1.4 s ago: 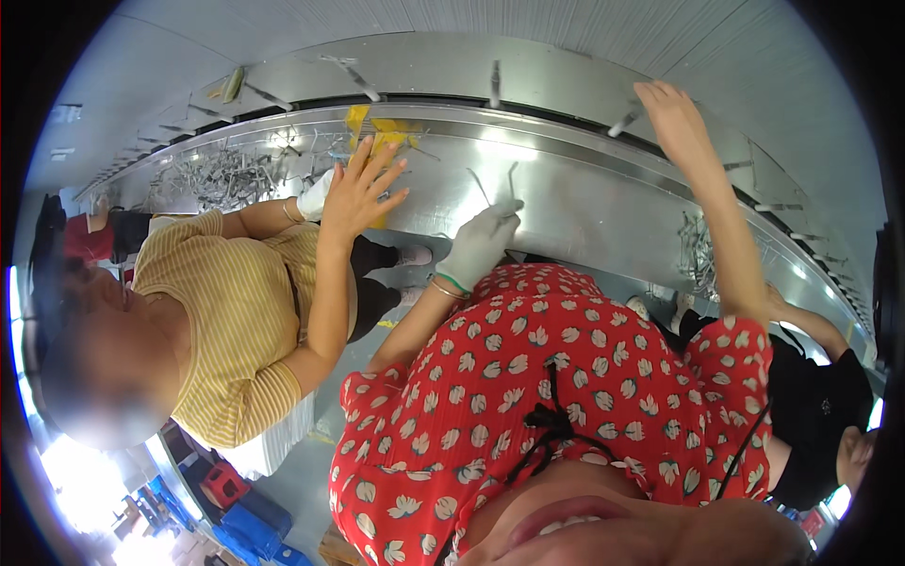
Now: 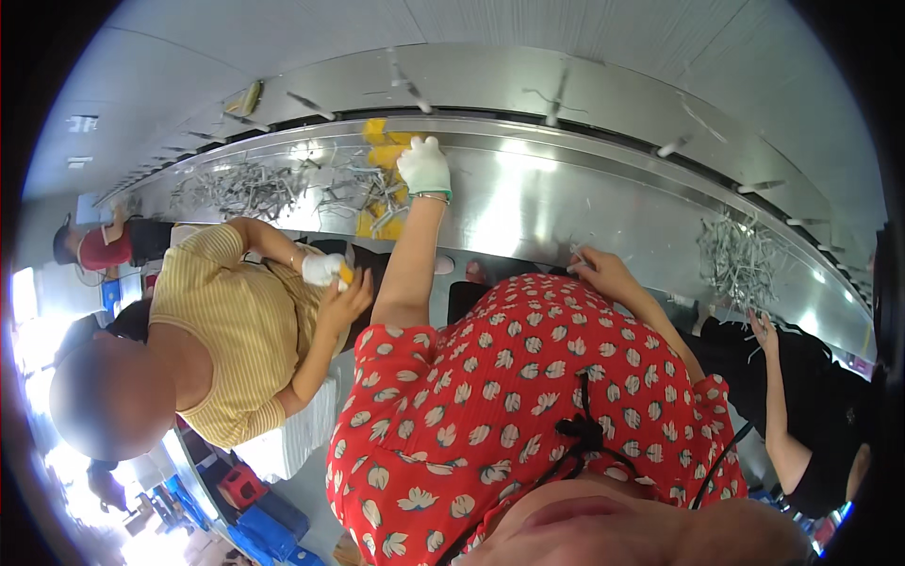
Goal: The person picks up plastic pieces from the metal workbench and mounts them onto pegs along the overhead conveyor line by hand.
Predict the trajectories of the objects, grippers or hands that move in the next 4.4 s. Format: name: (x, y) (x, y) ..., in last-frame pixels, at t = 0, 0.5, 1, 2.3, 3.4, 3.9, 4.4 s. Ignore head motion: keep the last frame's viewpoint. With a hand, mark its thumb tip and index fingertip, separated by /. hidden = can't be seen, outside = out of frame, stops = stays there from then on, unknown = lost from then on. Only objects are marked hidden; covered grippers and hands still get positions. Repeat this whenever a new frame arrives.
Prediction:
grey two-pronged plastic piece: (577, 256) (494, 226) (446, 161) hidden hidden hidden hidden
pale grey plastic piece: hidden (407, 168) (395, 206) (318, 215) (318, 79) (391, 82) (413, 68)
grey plastic piece: hidden hidden hidden (342, 226) (291, 231) (315, 185) (325, 205)
left hand: (431, 152)/(427, 151) (397, 161)/(403, 159) (391, 197)/(403, 190) (354, 224)/(362, 211) (287, 217)/(299, 215) (305, 187)/(322, 181) (285, 203)/(291, 195)
right hand: (575, 267)/(574, 260) (492, 243)/(495, 239) (446, 179)/(444, 165) (343, 232)/(350, 219) (329, 94)/(336, 88) (392, 83)/(385, 77) (322, 205)/(328, 208)

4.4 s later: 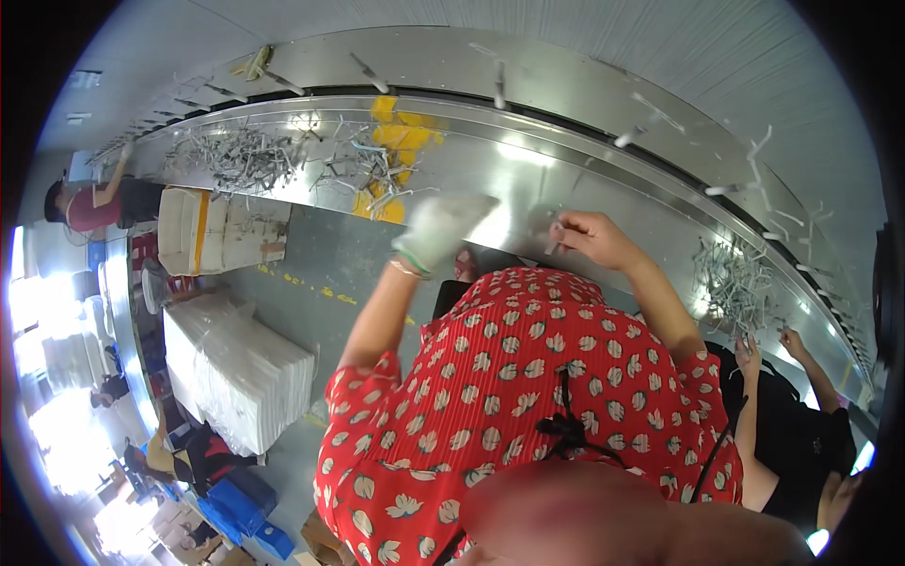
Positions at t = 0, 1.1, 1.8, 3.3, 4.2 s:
grey plastic piece: (554, 233) (533, 223) (496, 215) (562, 35) hidden
grey plastic piece: hidden hidden hidden (427, 169) (492, 175)
left hand: (471, 205)/(479, 196) (341, 119)/(340, 100) (383, 168)/(394, 154) (427, 154)/(438, 153) (505, 164)/(509, 160)
right hand: (555, 235)/(553, 237) (532, 235)/(531, 230) (492, 224)/(496, 218) (559, 39)/(558, 36) (493, 180)/(498, 173)

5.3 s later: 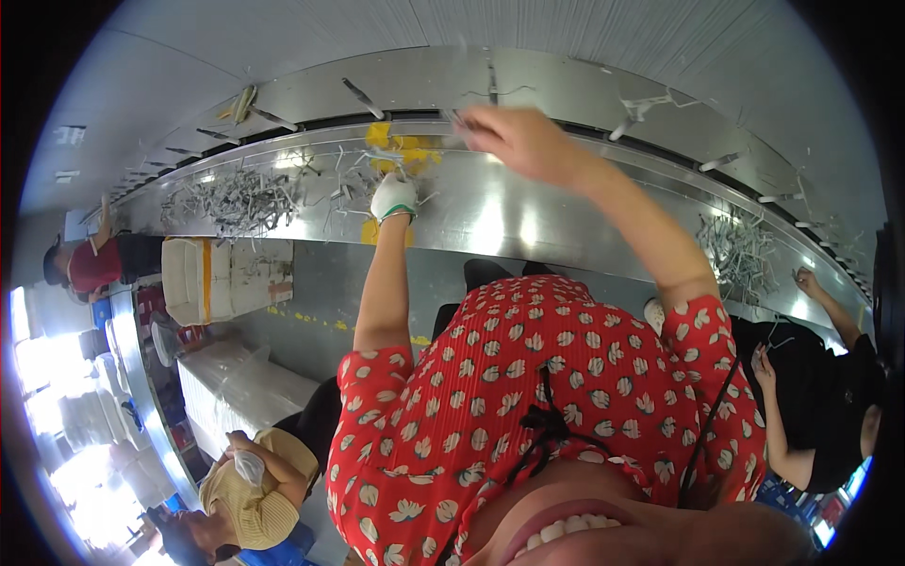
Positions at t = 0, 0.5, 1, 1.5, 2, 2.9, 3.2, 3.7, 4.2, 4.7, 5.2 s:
grey plastic piece: (464, 127) (461, 62) hidden hidden hidden hidden hidden hidden hidden hidden hidden
light blue plastic piece: hidden (414, 156) (437, 146) (499, 143) (536, 152) (472, 151) (446, 164) (447, 195) (315, 243) (512, 173) (537, 180)
thin grey plastic piece: hidden hidden hidden hidden (581, 178) (557, 178) (550, 178) (513, 128) (513, 191) (500, 192) (526, 160)
left hand: (404, 180)/(400, 183) (442, 190)/(442, 181) (498, 204)/(502, 175) (533, 200)/(526, 198) (557, 188)/(562, 174) (504, 194)/(500, 184) (488, 190)/(488, 185) (489, 209)/(494, 201) (350, 235)/(348, 221) (498, 217)/(493, 194) (419, 187)/(423, 181)
right hand: (472, 141)/(468, 129) (464, 74)/(457, 69) (544, 94)/(549, 94) (537, 183)/(551, 180) (567, 191)/(573, 188) (529, 188)/(532, 187) (554, 186)/(555, 181) (525, 148)/(519, 135) (517, 209)/(515, 203) (492, 188)/(498, 187) (511, 166)/(519, 174)

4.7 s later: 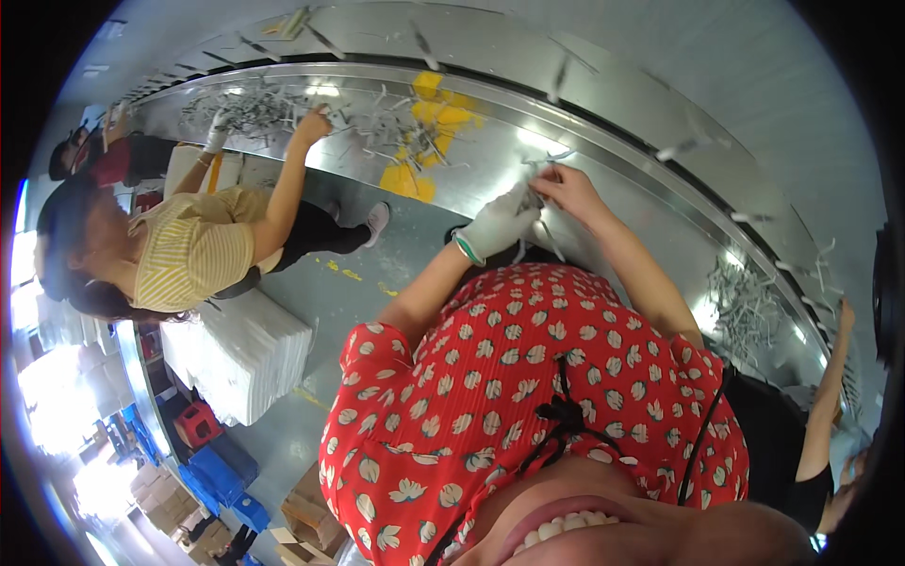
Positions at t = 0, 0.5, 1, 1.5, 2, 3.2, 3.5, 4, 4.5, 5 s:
light blue plastic piece: (544, 167) (565, 179) (564, 177) (564, 177) (564, 177) (564, 177) (566, 189) (587, 220) (529, 180) (547, 79)
thin grey plastic piece: (539, 190) (567, 163) (570, 185) (542, 116) (525, 11) hidden hidden hidden hidden hidden
thin grey plastic piece: hidden hidden hidden hidden hidden (358, 129) (352, 141) (337, 133) (342, 184) (385, 117)
left hand: (531, 214)/(531, 189) (460, 162)/(464, 156) (372, 144)/(373, 139) (383, 141)/(379, 137) (396, 116)/(389, 111) (356, 142)/(352, 138) (351, 149)/(350, 144) (329, 158)/(328, 139) (343, 180)/(338, 178) (378, 134)/(383, 129)
right hand: (533, 184)/(537, 183) (552, 165)/(556, 173) (570, 188)/(572, 188) (540, 129)/(539, 123) (527, 26)/(531, 23) (583, 217)/(592, 207) (569, 204)/(580, 197) (582, 213)/(585, 207) (533, 197)/(535, 187) (527, 112)/(535, 107)

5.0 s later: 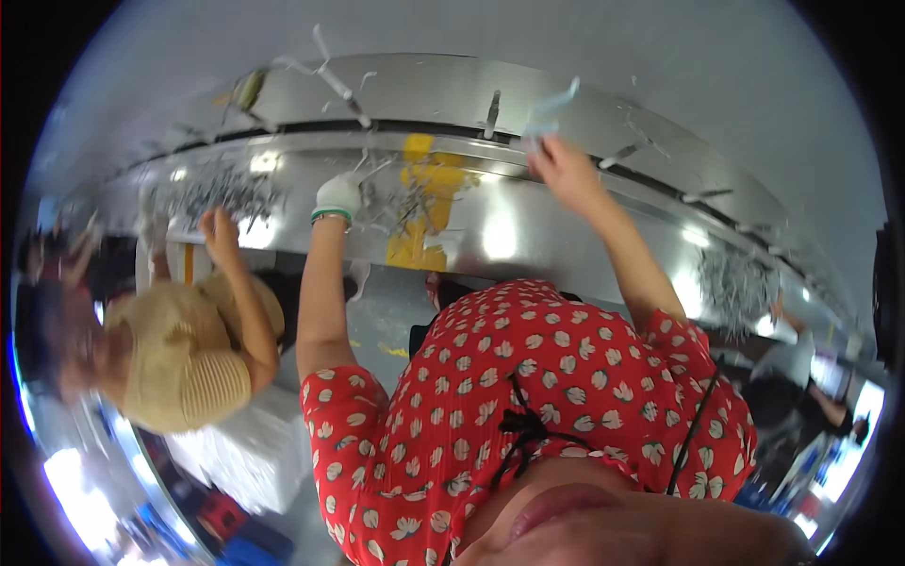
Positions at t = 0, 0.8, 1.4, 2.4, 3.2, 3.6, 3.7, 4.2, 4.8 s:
light blue plastic piece: (544, 120) (625, 116) (679, 175) hidden hidden hidden hidden hidden hidden
thin grey plastic piece: (362, 170) (302, 168) (282, 199) hidden (313, 132) (264, 55) (279, 49) (364, 65) hidden
grey plastic piece: hidden hidden hidden hidden (322, 210) (330, 217) (328, 221) (342, 199) (414, 205)
left hand: (358, 190)/(361, 183) (293, 167)/(291, 163) (290, 194)/(287, 195) (323, 173)/(313, 171) (336, 213)/(339, 207) (345, 219)/(348, 212) (345, 223)/(348, 216) (357, 204)/(363, 200) (421, 210)/(423, 206)
right hand: (531, 160)/(535, 152) (645, 142)/(641, 135) (410, 212)/(407, 207) (401, 212)/(403, 203) (317, 136)/(313, 121) (267, 62)/(270, 58) (280, 57)/(283, 52) (372, 72)/(369, 71) (431, 216)/(427, 190)

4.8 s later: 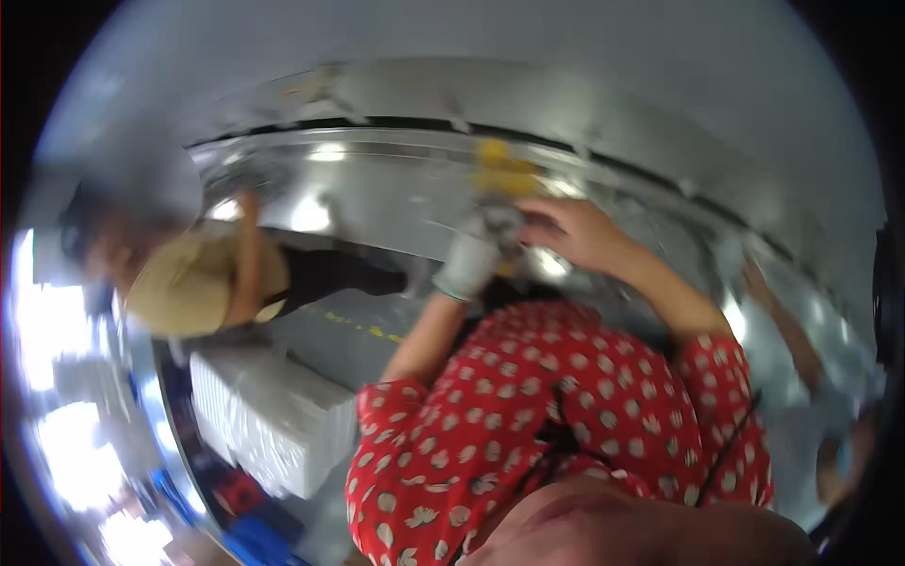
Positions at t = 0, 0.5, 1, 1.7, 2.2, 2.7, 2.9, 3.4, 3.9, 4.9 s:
grey plastic piece: (503, 222) (613, 237) (610, 252) (475, 167) (664, 143) (729, 173) (741, 203) hidden hidden hidden
grey plastic piece: hidden hidden hidden hidden hidden hidden hidden hidden (521, 241) (609, 109)
large heap of grey plastic pieces: (569, 218) (569, 218) (570, 246) (420, 190) (393, 176) stops
small heap of grey plastic pieces: (426, 209) (426, 209) (461, 212) (381, 183) hidden hidden hidden hidden hidden hidden
left hand: (510, 230)/(512, 226) (538, 232)/(545, 223) (462, 233)/(457, 224) (370, 177)/(367, 180) (464, 268)/(478, 248) (581, 134)/(584, 136) (635, 162)/(631, 165) (693, 238)/(711, 228) (528, 256)/(535, 250) (451, 180)/(447, 181)
right hand: (525, 235)/(521, 205) (615, 219)/(597, 223) (606, 250)/(611, 254) (467, 177)/(471, 180) (654, 145)/(659, 143) (722, 187)/(726, 189) (740, 215)/(743, 214) (749, 319)/(748, 317) (521, 278)/(513, 285) (608, 121)/(613, 119)

